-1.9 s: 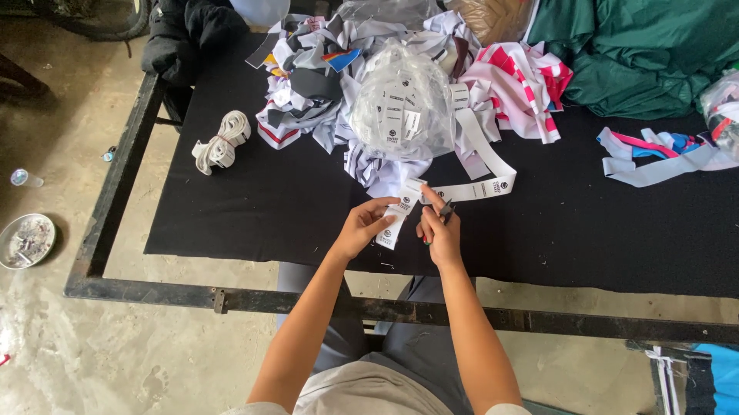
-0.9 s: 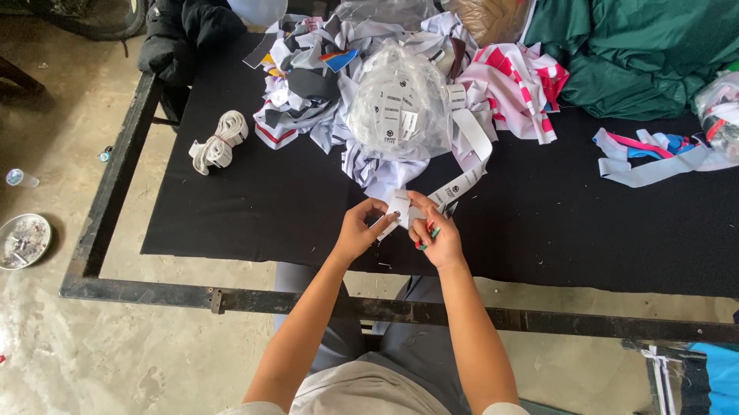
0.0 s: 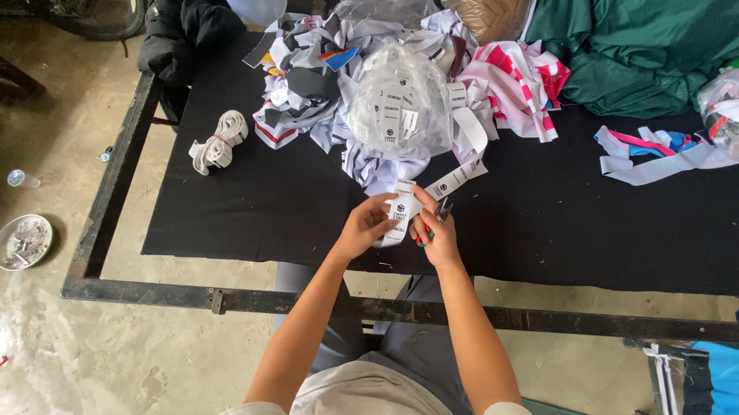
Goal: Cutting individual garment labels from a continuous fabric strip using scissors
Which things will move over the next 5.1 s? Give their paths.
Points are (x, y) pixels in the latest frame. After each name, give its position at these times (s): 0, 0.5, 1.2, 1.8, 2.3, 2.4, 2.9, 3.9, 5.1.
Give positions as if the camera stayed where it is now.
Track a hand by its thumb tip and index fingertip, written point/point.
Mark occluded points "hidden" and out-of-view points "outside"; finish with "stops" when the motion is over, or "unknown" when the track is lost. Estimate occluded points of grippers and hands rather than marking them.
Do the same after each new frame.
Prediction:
small thread snips: (439, 218) (430, 206) (415, 212) (414, 220) stops
left hand: (397, 224)/(396, 198) (389, 210)/(383, 187) (385, 209)/(382, 187) (397, 231)/(403, 207) stops
right hand: (422, 210)/(415, 187) (416, 219)/(424, 201) (417, 206)/(413, 219) (406, 214)/(410, 226) (404, 214)/(409, 227) stops

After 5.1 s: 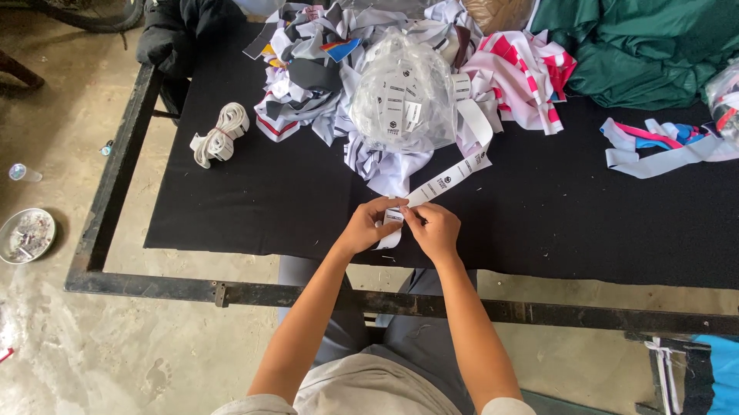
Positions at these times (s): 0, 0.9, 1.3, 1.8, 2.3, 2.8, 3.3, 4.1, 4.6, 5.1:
long white printed label strip: (445, 181) (445, 181) (445, 180) (450, 175) (433, 185) (429, 187) (423, 192) (448, 181) stops
small thread snips: (413, 214) (414, 213) (419, 201) (423, 195) (436, 102) (404, 90) (426, 130) (408, 213) (403, 217) (405, 221)
cut white label piece: hidden hidden (393, 223) (391, 224) (408, 126) (399, 113) stops
left hand: (401, 225)/(407, 200) (401, 224)/(405, 196) (401, 221)/(396, 190) (401, 216)/(398, 196) (397, 208)/(398, 199) (401, 210)/(402, 204) (396, 205)/(400, 200) (382, 208)/(385, 186) (380, 209)/(382, 186) (386, 213)/(389, 192)
right hand: (402, 207)/(409, 216) (402, 205)/(408, 215) (411, 203)/(408, 215) (404, 199)/(411, 190) (420, 109)/(429, 113) (404, 99)/(407, 91) (407, 134)/(416, 128) (400, 218)/(396, 208) (397, 224)/(391, 196) (395, 224)/(391, 198)

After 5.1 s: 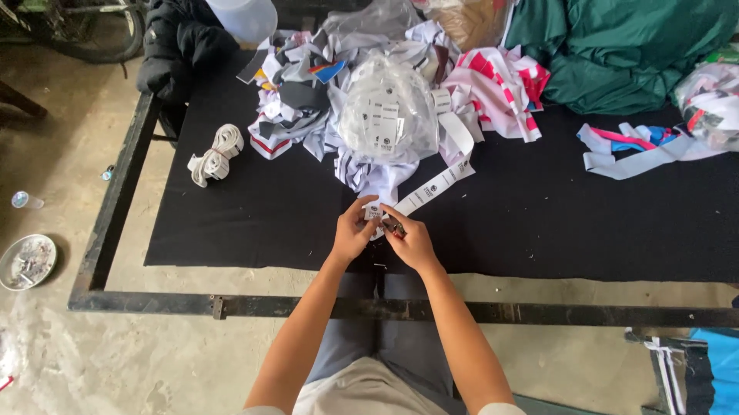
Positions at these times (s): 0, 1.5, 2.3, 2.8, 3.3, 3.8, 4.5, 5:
long white printed label strip: (433, 188) (427, 188) (420, 187) (420, 185) (413, 173) (401, 179) stops
small thread snips: (393, 226) (415, 215) (481, 212) (458, 192) (426, 210) (414, 220) (437, 212) (428, 214)
left hand: (374, 220)/(376, 199) (379, 221)/(381, 193) (331, 211)/(341, 183) (335, 204)/(338, 184) (370, 202)/(365, 190) (377, 206)/(381, 214) (384, 213)/(386, 219) (375, 206)/(379, 209)
right hand: (384, 230)/(378, 205) (398, 225)/(386, 204) (465, 204)/(467, 178) (441, 186)/(441, 174) (407, 207)/(401, 193) (394, 222)/(381, 216) (424, 204)/(411, 186) (412, 209)/(396, 200)

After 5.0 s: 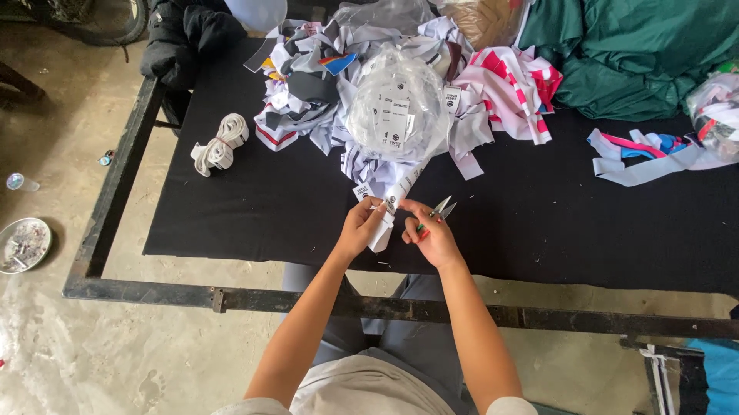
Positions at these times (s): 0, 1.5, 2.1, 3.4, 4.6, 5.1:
long white printed label strip: (409, 180) (435, 195) (439, 190) (443, 186) (445, 202) (422, 213)
small thread snips: (435, 216) (465, 211) (429, 218) (490, 216) (409, 224) (437, 216)
left hand: (381, 206)/(386, 209) (385, 208)/(383, 214) (383, 207)/(381, 211) (371, 198)/(371, 198) (376, 203)/(377, 201) (328, 188)/(329, 189)
right hand: (419, 210)/(403, 200) (448, 200)/(439, 182) (412, 216)/(396, 200) (478, 202)/(474, 180) (397, 222)/(399, 220) (424, 210)/(430, 220)

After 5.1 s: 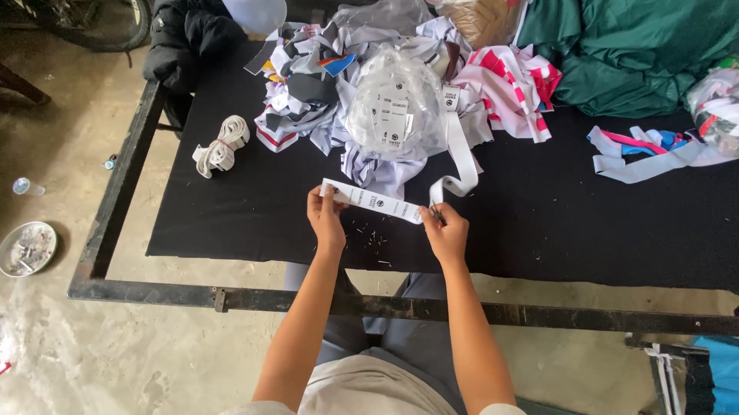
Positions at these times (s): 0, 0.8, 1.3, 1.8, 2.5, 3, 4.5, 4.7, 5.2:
long white printed label strip: (421, 212) (421, 214) (425, 211) (425, 211) (425, 212) (426, 213) (428, 212) (430, 210) (442, 194)
small thread snips: (436, 214) (445, 214) (454, 213) (454, 214) (454, 213) (454, 214) (456, 214) (458, 212) (415, 222)
left hand: (328, 188)/(329, 189) (343, 190)/(336, 187) (348, 191)/(338, 181) (350, 191)/(337, 182) (350, 191)/(340, 188) (351, 192)/(339, 191) (354, 191)/(342, 184) (355, 193)/(342, 185) (368, 200)/(360, 188)
right hand: (423, 209)/(430, 219) (429, 204)/(437, 217) (435, 202)/(442, 212) (435, 202)/(442, 212) (436, 202)/(443, 212) (435, 203)/(442, 214) (439, 202)/(446, 211) (442, 200)/(454, 197) (397, 217)/(406, 212)

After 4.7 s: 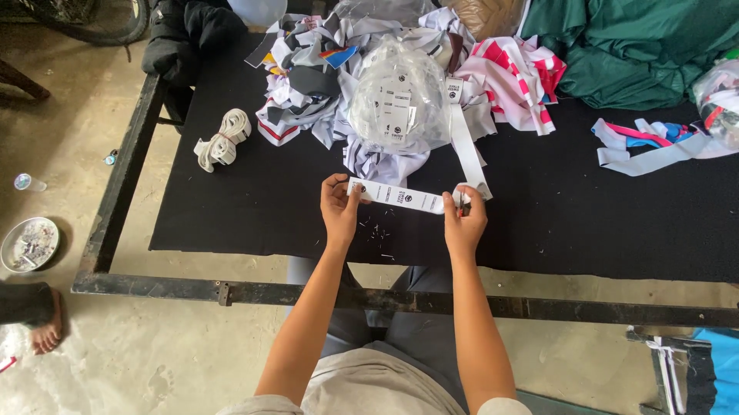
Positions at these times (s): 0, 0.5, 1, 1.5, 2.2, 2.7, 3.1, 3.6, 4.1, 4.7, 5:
long white printed label strip: (434, 203) (446, 187) (447, 188) (446, 187) (449, 184) (450, 184) (453, 182) (451, 180) stops
small thread snips: (462, 205) (419, 215) (418, 216) (420, 212) (414, 213) (411, 215) (411, 214) (418, 213) (414, 212) (431, 209) (438, 206)
left hand: (358, 186)/(345, 178) (371, 193)/(363, 181) (380, 199)/(377, 183) (395, 208)/(388, 191) (402, 215)/(392, 215) (402, 217)/(399, 211) (399, 208)/(398, 214) (391, 204)/(392, 205) (392, 205)/(392, 205) (392, 205)/(387, 182) (400, 212)/(399, 191)
right hand: (446, 193)/(458, 190) (401, 210)/(409, 205) (399, 209)/(404, 206) (406, 206)/(412, 207) (406, 211)/(407, 208) (399, 216)/(401, 209) (396, 215)/(398, 201) (405, 211)/(412, 187) (402, 215)/(405, 192) (414, 206)/(414, 185) (419, 204)/(422, 184)

